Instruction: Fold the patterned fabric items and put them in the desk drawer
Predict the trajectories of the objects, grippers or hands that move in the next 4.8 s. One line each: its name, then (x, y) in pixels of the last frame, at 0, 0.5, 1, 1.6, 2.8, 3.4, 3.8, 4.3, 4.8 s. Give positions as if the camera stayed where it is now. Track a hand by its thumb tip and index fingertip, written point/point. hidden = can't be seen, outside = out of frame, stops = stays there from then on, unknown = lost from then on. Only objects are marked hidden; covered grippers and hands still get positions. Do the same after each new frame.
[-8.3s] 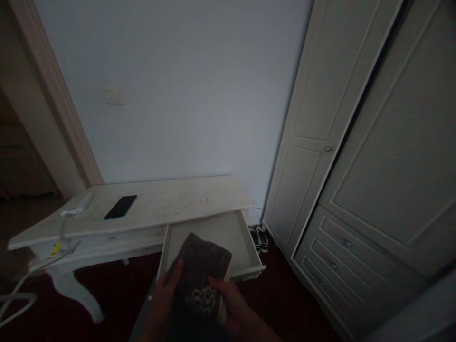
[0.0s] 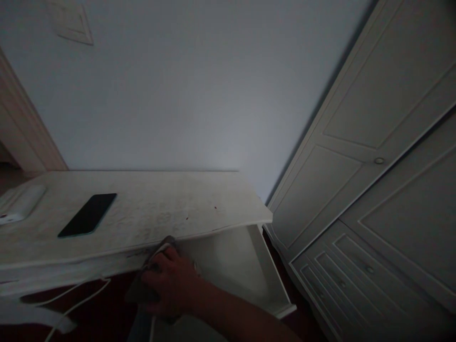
brown patterned towel: (152, 273) (157, 303) outside (226, 314) (209, 300) (212, 248) (186, 256) (185, 261) (225, 241)
white desk drawer: (221, 276) (221, 276) (221, 276) (221, 276) (213, 261) (216, 281) (220, 273) (220, 269) (212, 275)

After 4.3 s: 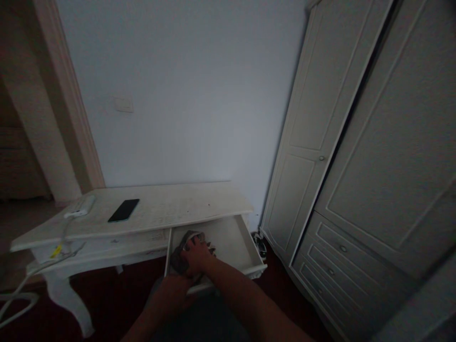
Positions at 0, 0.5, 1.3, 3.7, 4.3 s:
brown patterned towel: (188, 253) (220, 237) (186, 247) (182, 255) (221, 254)
left hand: (192, 297)/(194, 286) (192, 298)/(192, 291) (192, 296)/(192, 290) (187, 300)/(193, 285) (192, 299)/(190, 298)
right hand: (182, 277)/(181, 257) (215, 246)/(220, 229) (180, 269)/(179, 249) (178, 274)/(176, 257) (219, 266)/(218, 248)

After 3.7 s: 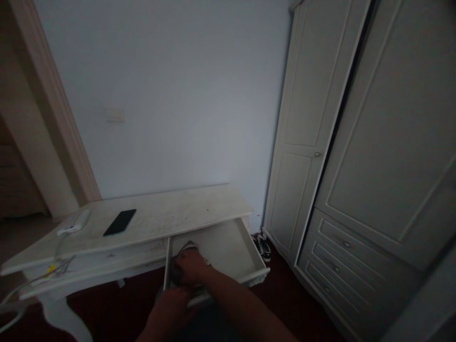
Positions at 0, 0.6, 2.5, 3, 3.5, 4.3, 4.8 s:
brown patterned towel: (182, 263) (222, 260) (186, 290) (166, 299) (198, 290) (266, 267) (258, 247)
white desk drawer: (212, 255) (205, 260) (212, 255) (212, 255) (212, 255) (210, 263) (213, 263)
left hand: (190, 311)/(195, 294) (195, 310)/(193, 308) (184, 318)/(180, 293) unknown
right hand: (179, 284)/(176, 266) (221, 272)/(219, 254) (190, 281)/(181, 274) outside/(149, 338) (192, 335)/(177, 328) (264, 264)/(263, 250) (250, 238)/(246, 248)

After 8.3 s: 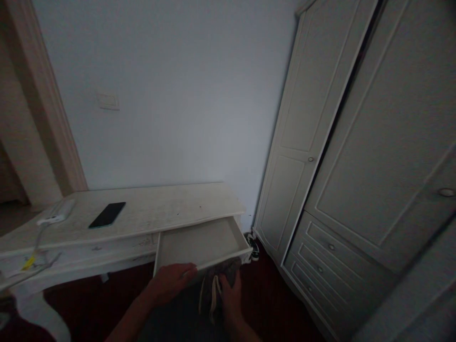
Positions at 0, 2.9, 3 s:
brown patterned towel: (216, 289) (202, 267) (227, 246)
left hand: (196, 270)/(197, 272) (193, 255)/(197, 275) (195, 262)/(196, 272)
right hand: (222, 272)/(229, 265) (210, 264)/(217, 259) (226, 254)/(230, 246)

